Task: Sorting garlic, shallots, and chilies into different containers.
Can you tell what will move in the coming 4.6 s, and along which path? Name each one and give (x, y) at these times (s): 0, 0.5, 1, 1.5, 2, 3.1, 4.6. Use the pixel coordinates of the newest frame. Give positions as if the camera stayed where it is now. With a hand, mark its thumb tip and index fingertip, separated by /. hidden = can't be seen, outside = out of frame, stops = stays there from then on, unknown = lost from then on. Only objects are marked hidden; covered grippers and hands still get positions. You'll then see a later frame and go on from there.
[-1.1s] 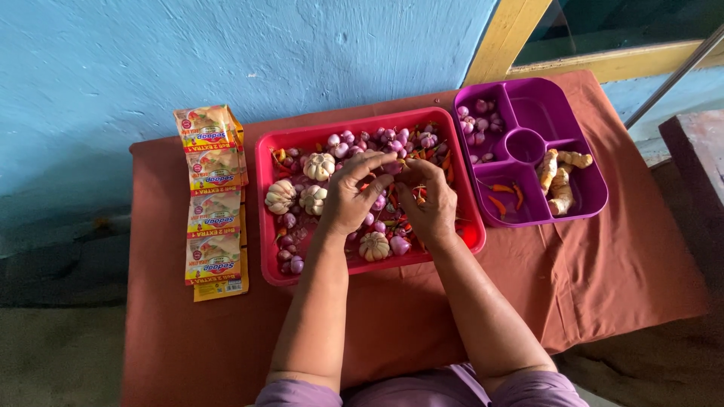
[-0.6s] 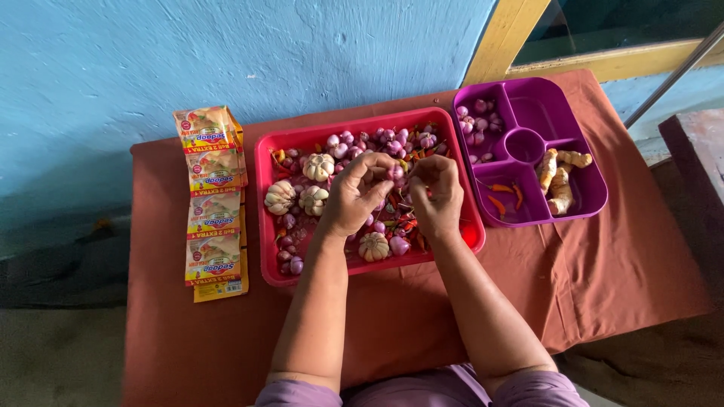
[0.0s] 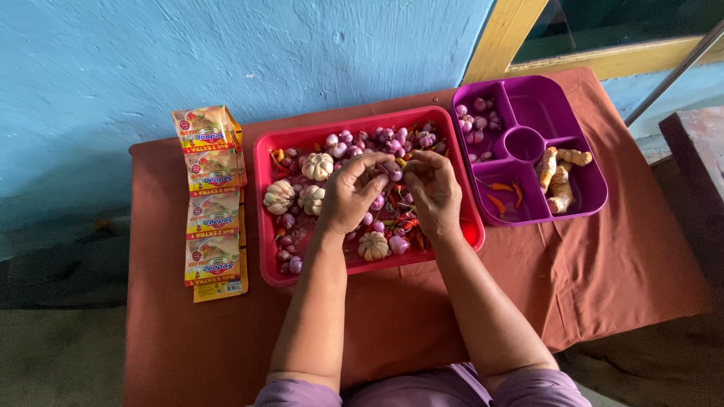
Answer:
left hand: (388, 178)/(391, 158) (394, 178)/(392, 168) (403, 190)/(392, 170) (398, 190)/(389, 170) (397, 188)/(390, 172) (361, 164)/(361, 146) (398, 192)/(391, 162)
right hand: (408, 177)/(417, 154) (405, 178)/(422, 148) (410, 176)/(423, 149) (407, 178)/(418, 162) (408, 178)/(422, 156) (440, 157)/(443, 137) (409, 174)/(401, 167)

